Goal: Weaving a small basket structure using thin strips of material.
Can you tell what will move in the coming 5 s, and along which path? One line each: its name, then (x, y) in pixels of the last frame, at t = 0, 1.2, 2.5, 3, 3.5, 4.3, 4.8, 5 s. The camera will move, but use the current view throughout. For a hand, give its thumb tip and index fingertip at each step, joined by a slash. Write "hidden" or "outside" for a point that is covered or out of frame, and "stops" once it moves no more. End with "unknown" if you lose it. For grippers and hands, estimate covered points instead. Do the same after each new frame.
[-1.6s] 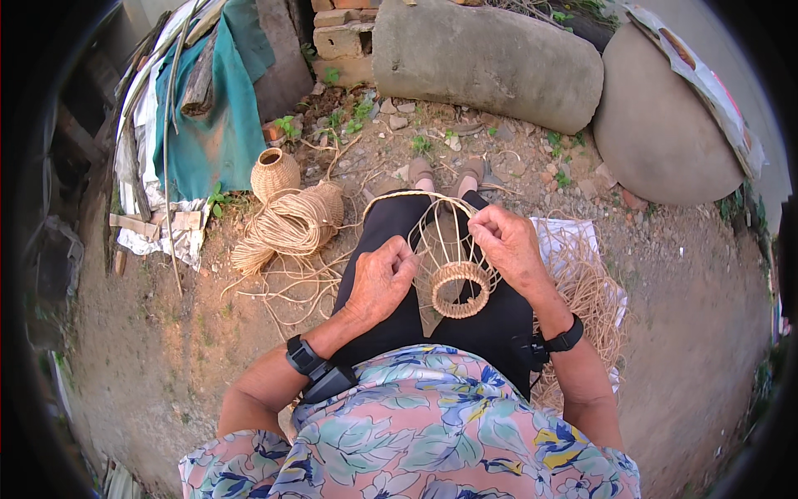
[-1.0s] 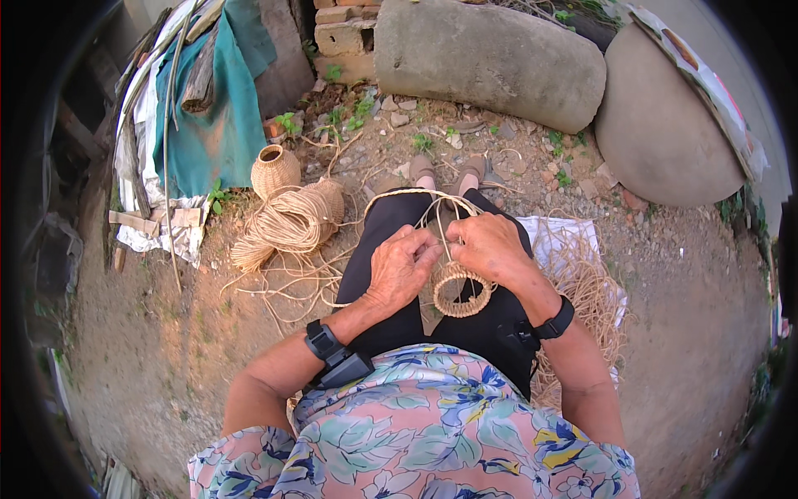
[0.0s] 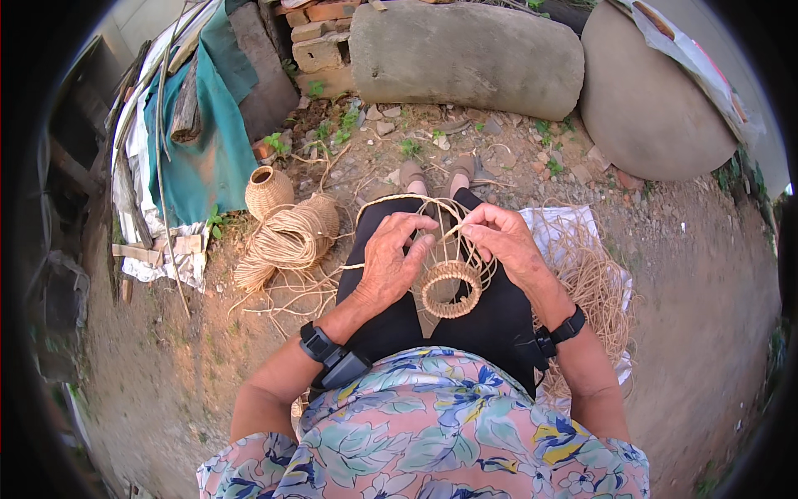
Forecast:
long tan weaving cord: (401, 196) (430, 201) (436, 202) (436, 203) (432, 195) (444, 249) (420, 230) (411, 226)
left hand: (428, 240)/(427, 221) (444, 254)/(444, 241) (441, 252)/(447, 244) (447, 250)/(455, 238) (454, 252)/(467, 232) (432, 244)/(433, 233) (414, 234)/(417, 219) (399, 250)/(399, 231)
right hand: (467, 229)/(464, 233) (469, 263)/(471, 268) (459, 259)/(456, 256) (478, 262)/(476, 258) (460, 263)/(458, 258) (464, 268)/(467, 265) (467, 267)/(453, 247) (470, 264)/(457, 242)

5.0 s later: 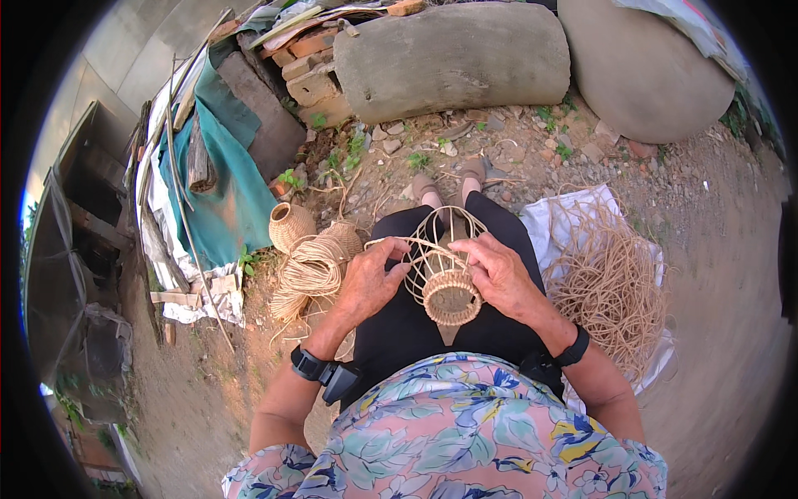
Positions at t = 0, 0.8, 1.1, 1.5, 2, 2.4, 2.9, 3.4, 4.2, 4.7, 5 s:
long tan weaving cord: (411, 241) (398, 241) (399, 240) (440, 262) (424, 265) (428, 267) (425, 264) (404, 285) (380, 228) (376, 221) (403, 244)
left hand: (405, 265)/(402, 247) (409, 283)/(410, 271) (430, 282)/(438, 274) (428, 267)/(436, 248) (421, 269)/(416, 268) (424, 269)/(419, 267) (409, 264)/(409, 261) (426, 228)/(432, 196) (437, 261)/(445, 219) (444, 253)/(447, 230) (386, 232)/(390, 224)
right hand: (475, 268)/(457, 249) (474, 282)/(453, 276) (475, 274)/(464, 258) (483, 273)/(466, 253) (477, 262)/(464, 236) (460, 251)/(454, 229) (462, 273)/(455, 265) (445, 283)/(450, 267) (458, 257)/(453, 251) (480, 239)/(478, 240) (478, 244)/(473, 237)

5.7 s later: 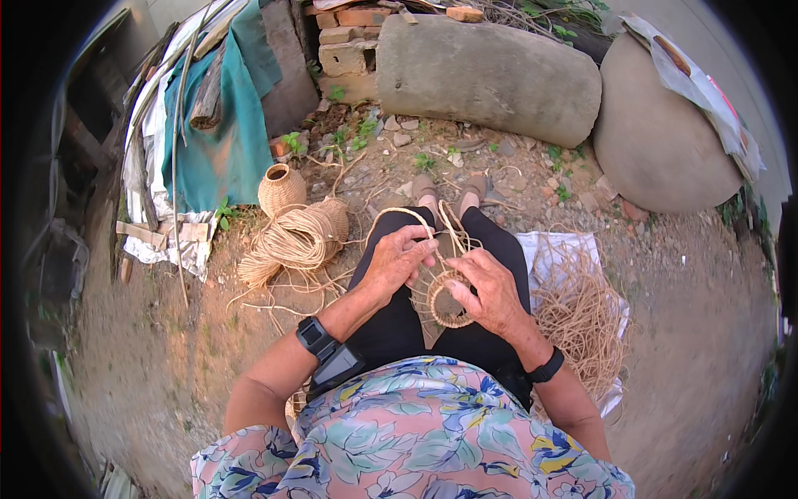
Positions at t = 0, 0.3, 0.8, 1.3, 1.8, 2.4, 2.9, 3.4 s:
long tan weaving cord: (407, 211) (401, 197) (408, 244) (419, 242) (425, 237) (426, 217) (368, 275) (377, 290)
left hand: (430, 240)/(431, 240) (440, 244)/(437, 233) (395, 280)/(399, 264) (410, 281)/(418, 255) (415, 276)/(418, 268) (414, 270)/(429, 259) (313, 290)/(318, 269) (400, 258)/(409, 240)
right hand: (450, 286)/(453, 265) (444, 296)/(452, 269) (454, 292)/(456, 271) (461, 287)/(455, 270) (467, 285)/(464, 270) stops

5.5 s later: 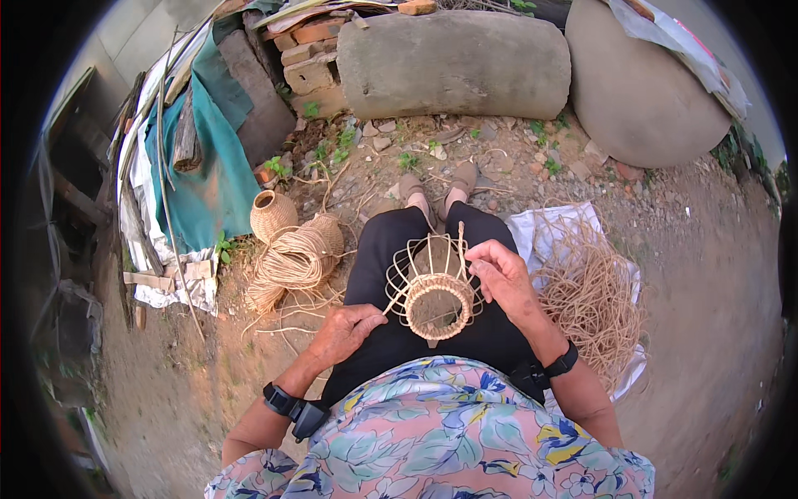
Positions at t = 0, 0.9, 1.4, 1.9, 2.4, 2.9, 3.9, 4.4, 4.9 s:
partly woven basket frame: (435, 291) (434, 286) (436, 281) (432, 281) (437, 281) (440, 283) (435, 262) (442, 273) (434, 271)
long tan weaving cord: (393, 302) (394, 287) (416, 227) (422, 210) (419, 239) (423, 240) (358, 242) (410, 231) (385, 226)
left hand: (382, 320)/(383, 323) (439, 250)/(465, 235) (385, 235)/(398, 224) (417, 216)/(419, 196) (419, 258)/(420, 228) (414, 267)/(416, 258) (306, 263)/(307, 245) (401, 257)/(399, 238) (396, 261)/(395, 254)
right hand: (475, 265)/(469, 262) (459, 265)/(452, 264) (461, 258)/(457, 246) (424, 298)/(442, 266) (443, 293)/(441, 263) (453, 273)/(444, 257) (462, 267)/(461, 241) (451, 236)/(462, 233) (444, 238)/(437, 227)

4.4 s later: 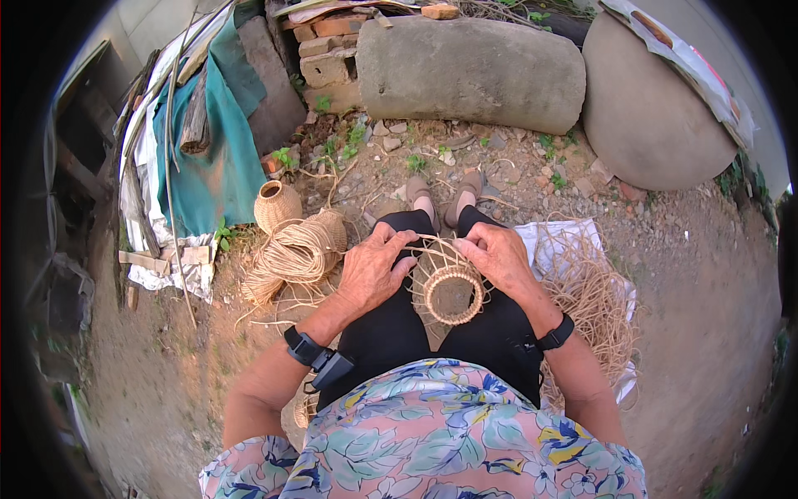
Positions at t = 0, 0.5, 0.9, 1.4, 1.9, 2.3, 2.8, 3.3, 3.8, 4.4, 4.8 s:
long tan weaving cord: (421, 237) (397, 230) (386, 217) (393, 212) (394, 217) (395, 222) (384, 220) (393, 219) (388, 223) (382, 220) (387, 214)
left hand: (411, 262)/(410, 242) (405, 266)/(404, 259) (420, 235)/(426, 237) (447, 245)/(449, 241) (445, 253)/(447, 236) (416, 263)/(421, 257) (420, 241)/(422, 245) (444, 253)/(439, 238) (413, 278)/(412, 264) (399, 253)/(399, 258) (429, 257)/(421, 261)
right hand: (462, 245)/(472, 243) (457, 247)/(450, 235) (442, 283)/(440, 264) (460, 295)/(458, 273) (461, 298)/(461, 270) (476, 279)/(460, 270) (462, 257)/(466, 242) (480, 258)/(481, 252) (479, 261)/(479, 250) (483, 259)/(485, 246) (491, 258)/(495, 251)

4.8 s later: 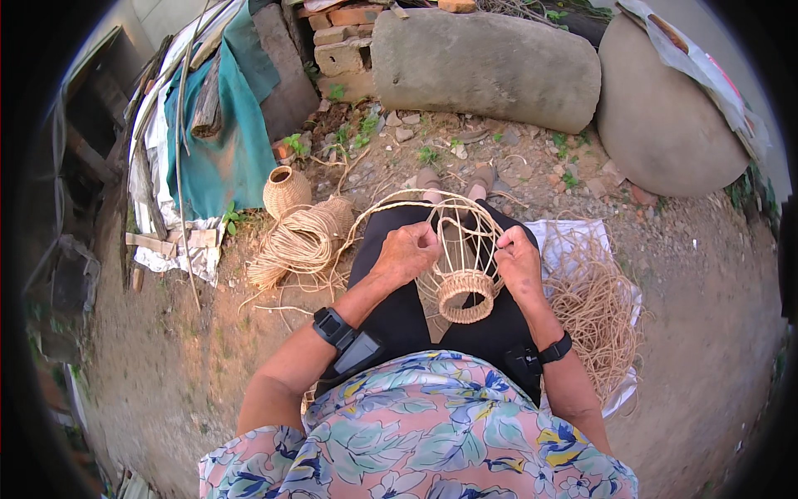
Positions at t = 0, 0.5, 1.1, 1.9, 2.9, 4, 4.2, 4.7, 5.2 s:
long tan weaving cord: (397, 203) (394, 205) (390, 263) (388, 268) (384, 263) (371, 298) (389, 299) stops
left hand: (437, 248)/(429, 252) (411, 288)/(403, 277) (376, 269)/(374, 271) (372, 263)/(370, 251) (321, 281)/(314, 287) (269, 298)/(266, 288) (391, 262)/(395, 252) (451, 235)/(461, 227) (466, 233)/(489, 222)
right hand: (499, 252)/(503, 245) (498, 251)/(502, 244) (501, 247)/(504, 237) (501, 246)/(504, 237) (504, 249)/(506, 237) (491, 240)/(494, 228) (475, 237)/(479, 231) (485, 263)/(488, 256) (482, 275)/(469, 270)

